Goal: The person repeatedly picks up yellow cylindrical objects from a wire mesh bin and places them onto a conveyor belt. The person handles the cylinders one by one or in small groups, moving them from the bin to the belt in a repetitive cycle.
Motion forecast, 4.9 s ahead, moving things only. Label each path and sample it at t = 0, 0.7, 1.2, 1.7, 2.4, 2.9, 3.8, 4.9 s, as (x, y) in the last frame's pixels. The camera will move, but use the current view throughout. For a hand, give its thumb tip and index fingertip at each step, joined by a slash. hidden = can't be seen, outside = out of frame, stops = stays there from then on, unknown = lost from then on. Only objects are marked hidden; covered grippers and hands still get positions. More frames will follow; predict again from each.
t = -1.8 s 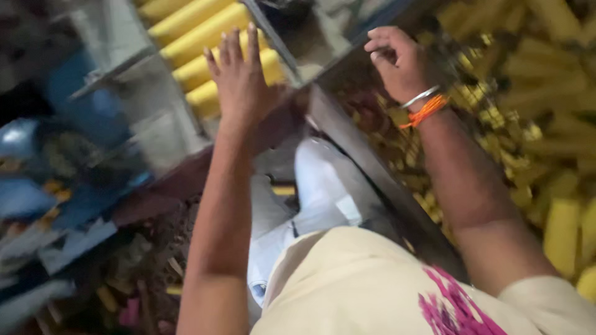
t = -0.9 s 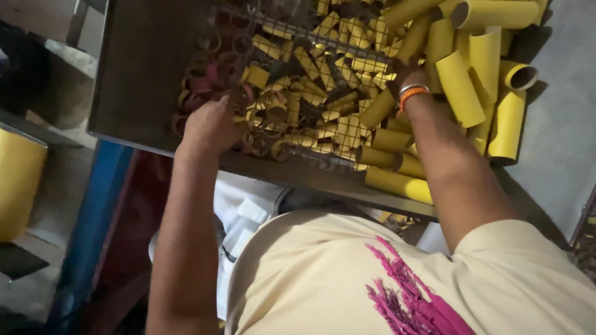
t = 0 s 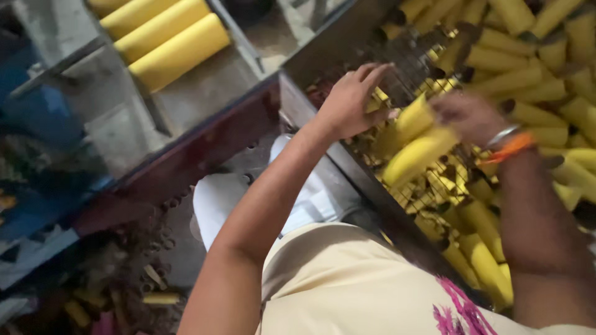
yellow cardboard tube: (421, 156) (203, 91) (197, 78) (197, 78) (197, 78) (197, 78) (197, 78) hidden
yellow cardboard tube: (406, 128) (190, 58) (164, 29) (164, 29) (164, 29) (164, 29) (164, 29) hidden
yellow cardboard tube: hidden hidden hidden hidden hidden (440, 124) (210, 84) (165, 80)
yellow cardboard tube: hidden hidden hidden hidden hidden (437, 84) (194, 61) (145, 46)
left hand: (393, 115)/(391, 63) (244, 97)/(186, 27) (330, 78)/(314, 19) (415, 184)/(433, 142) (405, 173)/(414, 137) (412, 156)/(422, 81) (243, 103)/(193, 41) (385, 141)/(377, 126)
right hand: (441, 114)/(429, 109) (222, 41)/(220, 33) (409, 113)/(409, 105) (416, 220)/(408, 213) (425, 234)/(423, 230) (472, 101)/(479, 95) (289, 42)/(281, 35) (407, 48)/(417, 38)

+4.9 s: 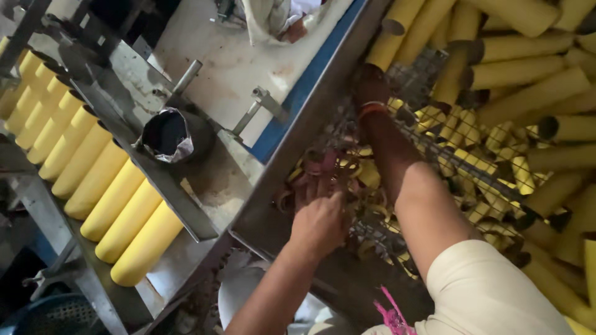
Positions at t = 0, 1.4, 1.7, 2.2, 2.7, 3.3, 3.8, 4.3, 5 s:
yellow cardboard tube: hidden (157, 270) (153, 248) (134, 246) stops
yellow cardboard tube: hidden (133, 235) (136, 227) (116, 227) stops
yellow cardboard tube: hidden hidden hidden hidden hidden hidden (422, 169) (167, 291) (145, 253)
yellow cardboard tube: hidden hidden hidden hidden hidden (492, 102) (408, 145) (134, 244) (129, 233)
left hand: (349, 214)/(339, 194) (146, 264)/(91, 258) (194, 242)/(121, 216) (241, 215)/(199, 191) (328, 231)/(321, 206) (333, 249)/(323, 231) (337, 245)/(338, 206) (225, 285)/(114, 288) (199, 219)/(142, 194)
right hand: (362, 71)/(369, 57) (178, 215)/(165, 211) (166, 203)/(148, 210) (339, 198)/(334, 187) (515, 138)/(532, 110) (508, 97)/(524, 80) (442, 135)/(439, 138) (209, 177)/(202, 164) (314, 180)/(310, 172)

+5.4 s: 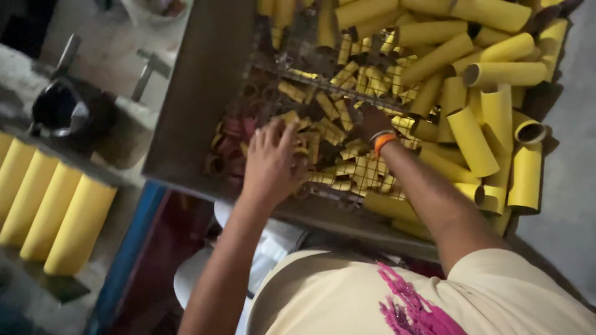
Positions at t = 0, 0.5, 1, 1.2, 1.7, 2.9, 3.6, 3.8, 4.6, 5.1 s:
yellow cardboard tube: hidden hidden (470, 62) (455, 63) (193, 158) (36, 219) stops
yellow cardboard tube: hidden hidden (455, 45) (437, 45) (156, 123) (8, 205) stops
yellow cardboard tube: hidden hidden hidden hidden hidden (296, 98) (303, 107) (278, 111) outside (3, 309)
yellow cardboard tube: hidden hidden hidden hidden hidden hidden hidden (299, 93) (214, 136) (60, 241)
left hand: (302, 160)/(296, 118) (304, 187)/(294, 172) (304, 185)/(294, 166) (305, 187)/(301, 162) (222, 181)/(142, 154) (255, 169)/(243, 126) (263, 181)/(251, 145) (267, 181)/(256, 148) (208, 186)/(136, 138) (7, 262)/outside
right hand: (348, 134)/(361, 104) (401, 87)/(398, 57) (411, 80)/(416, 75) (416, 67)/(420, 66) (243, 72)/(238, 66) (359, 135)/(366, 120) (298, 94)/(319, 82) (271, 113)/(282, 98) (275, 219)/(225, 173) (98, 201)/(97, 99)

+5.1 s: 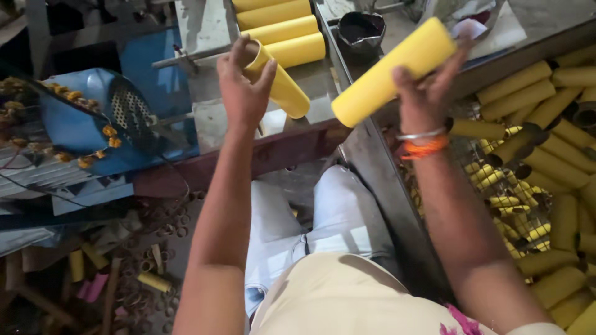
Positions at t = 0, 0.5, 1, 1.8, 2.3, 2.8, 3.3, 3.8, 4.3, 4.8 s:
yellow cardboard tube: (394, 73) (340, 82) (309, 85) (297, 55) stops
yellow cardboard tube: (276, 81) (265, 78) (287, 67) (291, 26) (291, 26) (291, 26) (291, 26) (291, 26) (291, 26) hidden
yellow cardboard tube: hidden hidden hidden hidden (448, 205) (450, 202) (437, 188) (455, 94) (301, 77) (296, 47)
yellow cardboard tube: hidden hidden hidden hidden (480, 177) (451, 172) (437, 168) (453, 55) (293, 55) (288, 24)
left hand: (273, 60)/(245, 32) (250, 51)/(225, 47) (270, 64)/(247, 53) (442, 173)/(463, 148) (411, 204)/(427, 185) (403, 209)/(415, 197) (431, 215)/(432, 190) (424, 129)/(413, 46) (307, 103)/(293, 41) (431, 159)/(447, 126)
right hand: (402, 79)/(461, 34) (352, 78)/(377, 56) (328, 94)/(347, 70) (429, 259)/(429, 242) (465, 196)/(488, 184) (476, 189)/(488, 186) (458, 170)/(467, 159) (497, 79)/(511, 63) (375, 61)/(379, 55) (464, 187)/(478, 182)

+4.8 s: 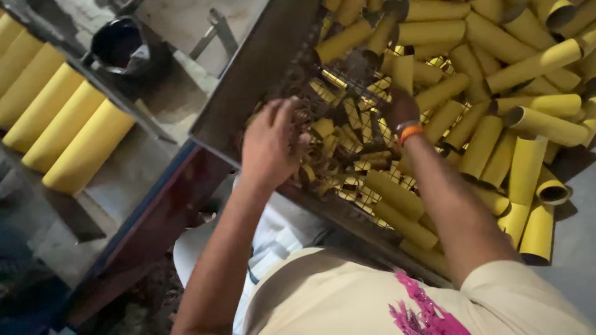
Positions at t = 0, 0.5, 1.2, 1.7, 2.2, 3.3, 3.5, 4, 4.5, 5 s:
yellow cardboard tube: (402, 78) (411, 94) (337, 79) (125, 143) (80, 106) (80, 106) (80, 106) (80, 106) hidden hidden
yellow cardboard tube: hidden hidden hidden hidden hidden (313, 132) (202, 131) (136, 141) (75, 125) (75, 125)
yellow cardboard tube: hidden hidden hidden hidden hidden (266, 110) (140, 120) (99, 135) hidden hidden
yellow cardboard tube: hidden hidden hidden hidden hidden hidden hidden hidden (364, 140) (381, 175)
left hand: (302, 136)/(292, 98) (306, 159)/(298, 149) (317, 140)/(298, 83) (141, 147)/(111, 114) (300, 123)/(296, 94) (273, 147)/(229, 106) (230, 149)/(134, 92) (172, 154)/(99, 110) (307, 135)/(308, 91) (301, 135)/(302, 107)
right hand: (381, 103)/(390, 90) (377, 76)/(374, 73) (366, 43)/(368, 27) (273, 104)/(270, 77) (387, 136)/(388, 123) (359, 60)/(348, 31) (229, 67)/(213, 33) (214, 106)/(209, 94) (394, 150)/(396, 139) (375, 152)/(358, 139)

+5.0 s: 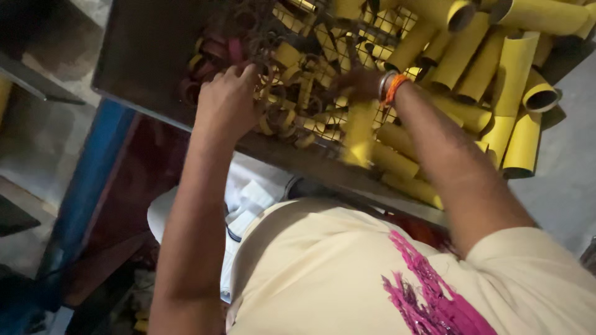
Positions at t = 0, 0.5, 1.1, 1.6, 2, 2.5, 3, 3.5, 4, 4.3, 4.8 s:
yellow cardboard tube: (359, 130) (333, 129) (71, 150) outside outside outside outside outside outside outside hidden
yellow cardboard tube: hidden (305, 106) (35, 129) outside outside outside outside outside outside hidden hidden
yellow cardboard tube: hidden hidden hidden hidden hidden outside outside (252, 27) (47, 162) (14, 159) outside
left hand: (260, 101)/(255, 67) (262, 118)/(233, 64) (113, 153)/outside (136, 106)/(72, 58) (261, 123)/(249, 87) (263, 113)/(252, 101) (259, 121)/(251, 113) (205, 130)/(110, 86) (96, 160)/outside (66, 138)/outside (263, 141)/(255, 99)
right hand: (351, 105)/(331, 92) (339, 87)/(317, 65) (19, 103)/(15, 94) (371, 77)/(374, 68) (347, 96)/(347, 63) (287, 57)/(287, 20) (269, 13)/(281, 3) outside (36, 93)/outside (251, 47)/(241, 33) (364, 47)/(353, 30)

